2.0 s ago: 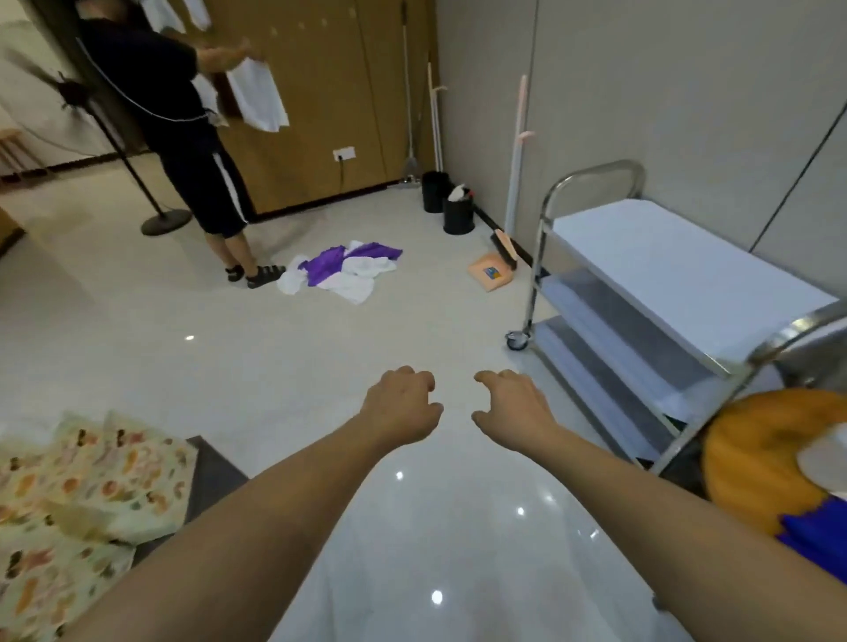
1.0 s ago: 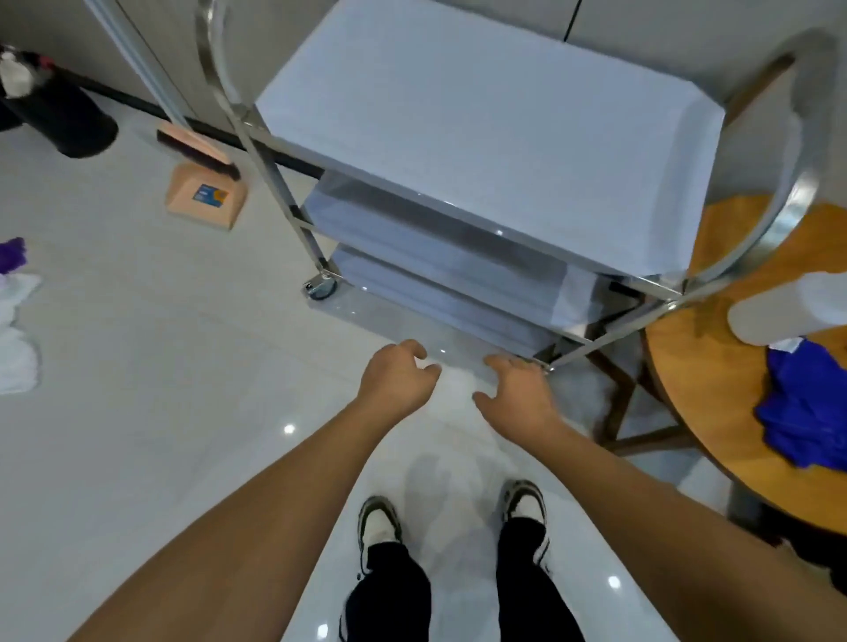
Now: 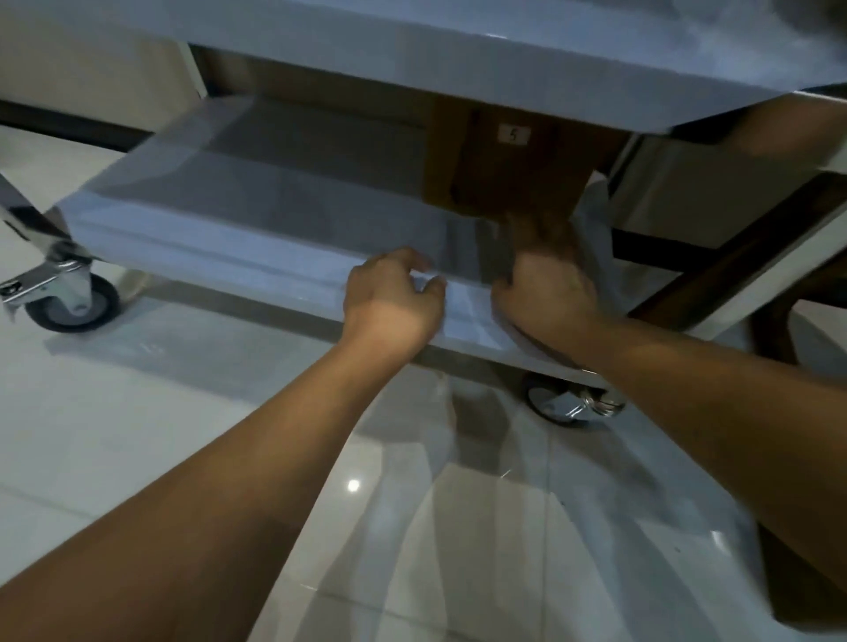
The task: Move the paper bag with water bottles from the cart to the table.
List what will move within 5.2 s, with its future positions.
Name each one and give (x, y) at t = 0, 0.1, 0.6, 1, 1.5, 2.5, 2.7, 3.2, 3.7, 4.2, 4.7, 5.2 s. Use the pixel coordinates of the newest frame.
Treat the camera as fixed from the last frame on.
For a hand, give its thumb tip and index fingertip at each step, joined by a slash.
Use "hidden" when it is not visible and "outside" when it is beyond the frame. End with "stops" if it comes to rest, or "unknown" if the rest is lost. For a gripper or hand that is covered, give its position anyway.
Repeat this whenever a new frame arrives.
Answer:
brown paper bag with water bottles: (510, 159) (510, 159) (505, 161) (498, 176) (499, 221) (490, 262) (494, 264) hidden hidden hidden hidden hidden
left hand: (438, 271)/(428, 259) (424, 253)/(418, 247) (404, 254)/(391, 243) (406, 250)/(382, 232) (415, 246)/(407, 223) (425, 323)/(409, 286) (426, 408)/(392, 377) unknown
right hand: (504, 278)/(511, 216) (503, 257)/(510, 177) (520, 203)/(538, 105) (526, 191)/(539, 188) (489, 277)/(490, 232) (446, 350)/(466, 366) (470, 408)/(493, 423) unknown

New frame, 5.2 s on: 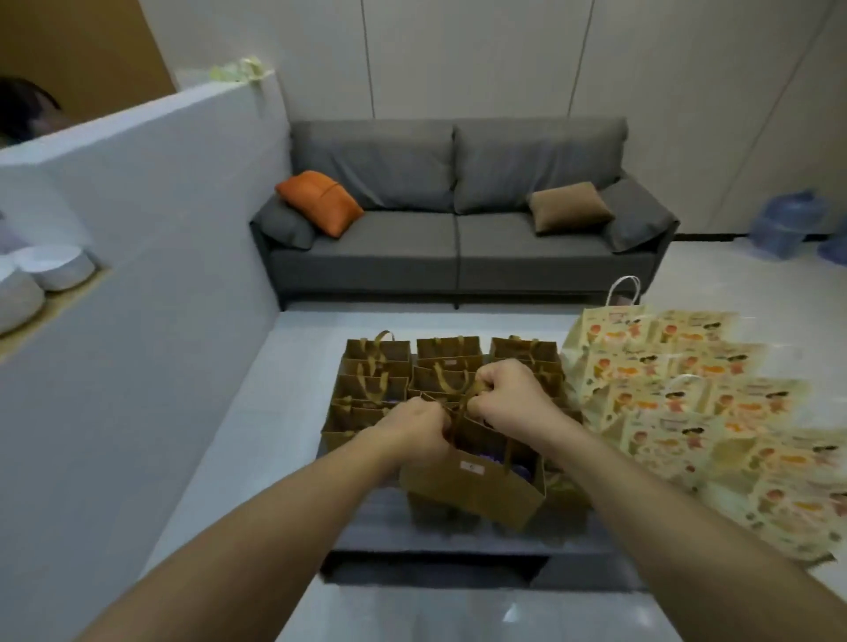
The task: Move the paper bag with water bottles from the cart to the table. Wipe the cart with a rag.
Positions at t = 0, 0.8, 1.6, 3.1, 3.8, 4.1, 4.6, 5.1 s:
brown paper bag with water bottles: (474, 474) (350, 459) (356, 454) hidden hidden hidden hidden hidden
left hand: (448, 442)/(448, 451) (331, 489)/(323, 476) (350, 478)/(337, 466) unknown
right hand: (476, 406)/(480, 409) (326, 458)/(327, 454) (358, 449)/(356, 429) unknown

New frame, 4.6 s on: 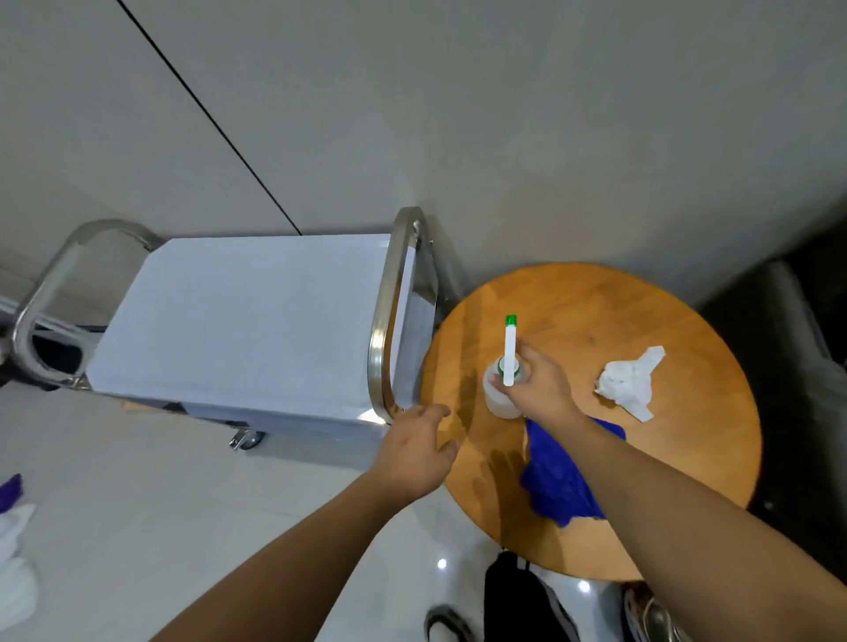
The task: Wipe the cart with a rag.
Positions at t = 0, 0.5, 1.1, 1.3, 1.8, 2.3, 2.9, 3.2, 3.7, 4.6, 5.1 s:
white spray bottle with green nozzle: (506, 381) (487, 474) (301, 508) (274, 497) (317, 431) (321, 442) (314, 471) (315, 464) (272, 436) (150, 419) (139, 451)
left hand: (459, 437)/(447, 405) (466, 483)/(448, 422) (256, 596)/(267, 501) (227, 585)/(247, 491) (285, 486)/(302, 421) (300, 484)/(315, 423) (284, 503)/(306, 444) (285, 491)/(307, 438) (238, 454)/(260, 410) (93, 437)/(133, 397) (82, 472)/(123, 430)
right hand: (490, 376)/(507, 350) (456, 383)/(456, 424) (203, 430)/(211, 446) (169, 410)/(178, 435) (259, 337)/(264, 368) (270, 350)/(270, 375) (280, 366)/(276, 396) (283, 360)/(276, 394) (223, 341)/(228, 367) (80, 338)/(81, 363) (69, 368)/(73, 397)

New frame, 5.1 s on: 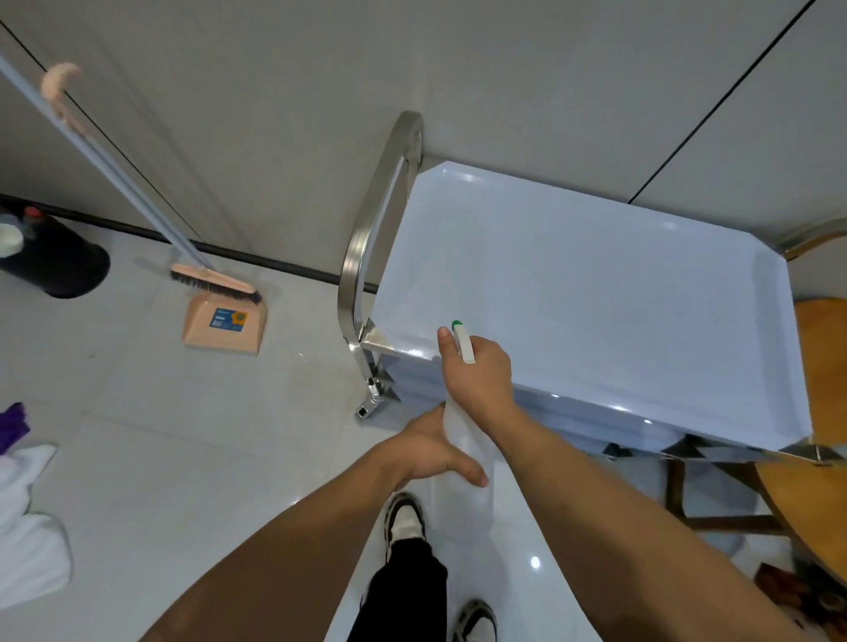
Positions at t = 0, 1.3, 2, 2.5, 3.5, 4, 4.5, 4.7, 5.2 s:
white spray bottle with green nozzle: (464, 443) (494, 496) (442, 433) (458, 426) (594, 476) (642, 492) (618, 506) (591, 514) (562, 490)
left hand: (488, 480)/(481, 419) (511, 533)/(508, 486) (448, 459)/(453, 423) (466, 453)/(469, 421) (606, 507)/(600, 464) (648, 527)/(642, 480) (619, 542)/(615, 490) (597, 554)/(588, 507) (569, 517)/(563, 480)
right hand: (445, 327)/(453, 369) (492, 418)/(494, 448) (432, 361)/(436, 389) (465, 354)/(460, 378) (608, 408)/(602, 425) (661, 430)/(661, 449) (635, 455)/(639, 468) (601, 463)/(602, 475) (583, 443)/(574, 451)

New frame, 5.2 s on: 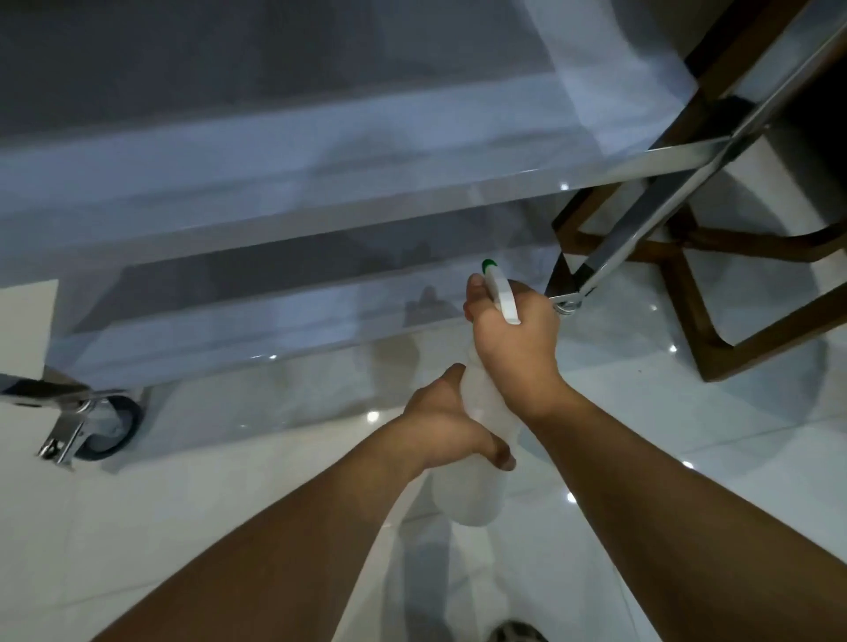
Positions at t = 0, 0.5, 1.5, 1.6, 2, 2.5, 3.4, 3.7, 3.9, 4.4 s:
white spray bottle with green nozzle: (480, 404) (485, 355) (398, 370) (381, 366) (316, 372) (242, 402) (294, 409) (339, 479) (392, 579) hidden
left hand: (519, 459)/(486, 382) (510, 405)/(495, 347) (412, 430)/(406, 374) (395, 426)/(389, 371) (327, 434)/(319, 373) (255, 459)/(251, 403) (316, 463)/(285, 401) (351, 559)/(326, 472) outside/(318, 524) unknown
right hand: (474, 272)/(468, 303) (465, 247)/(465, 282) (331, 284)/(348, 299) (296, 289)/(325, 293) (208, 300)/(239, 313) (93, 354)/(139, 358) (192, 363)/(216, 371) (238, 449)/(271, 442) (246, 550)/(339, 495) unknown

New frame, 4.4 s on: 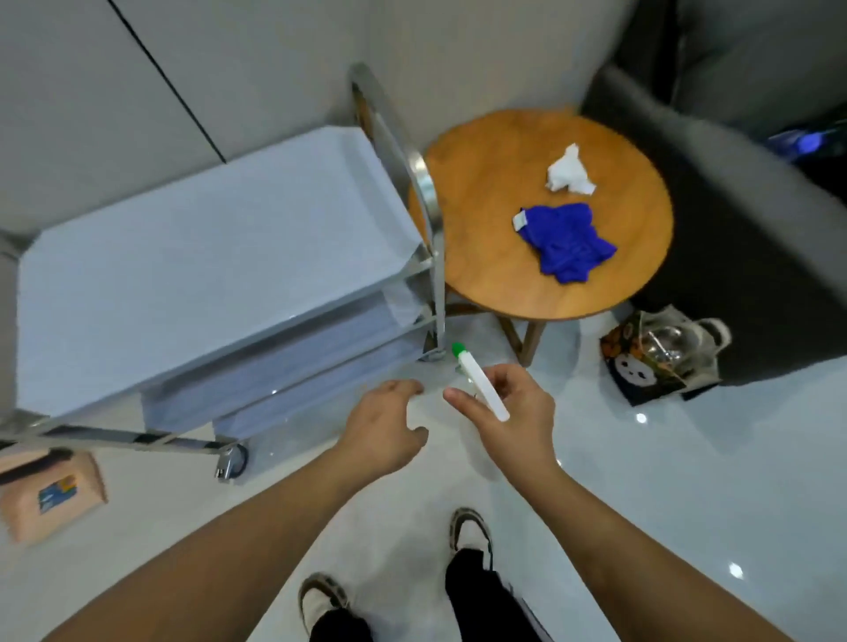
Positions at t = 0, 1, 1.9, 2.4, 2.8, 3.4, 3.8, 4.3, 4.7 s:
white spray bottle with green nozzle: (482, 417) (506, 216) (499, 190) stops
blue rag: (565, 240) (565, 240) (565, 240) (560, 236) (558, 237) (467, 300) (340, 238) (362, 241) (364, 244)
left hand: (425, 426)/(421, 382) (474, 147)/(474, 121) (532, 201)/(522, 194) (566, 234)/(547, 237) (549, 251)/(530, 251) (412, 285)/(392, 276) (304, 270)/(294, 261) (313, 276)/(288, 267) (297, 244)/(274, 224)
right hand: (447, 393)/(475, 385) (508, 174)/(517, 181) (560, 225)/(584, 207) (561, 226)/(588, 232) (568, 242)/(575, 234) (464, 268)/(461, 255) (363, 193)/(367, 189) (337, 258)/(339, 225) (323, 266)/(341, 227)

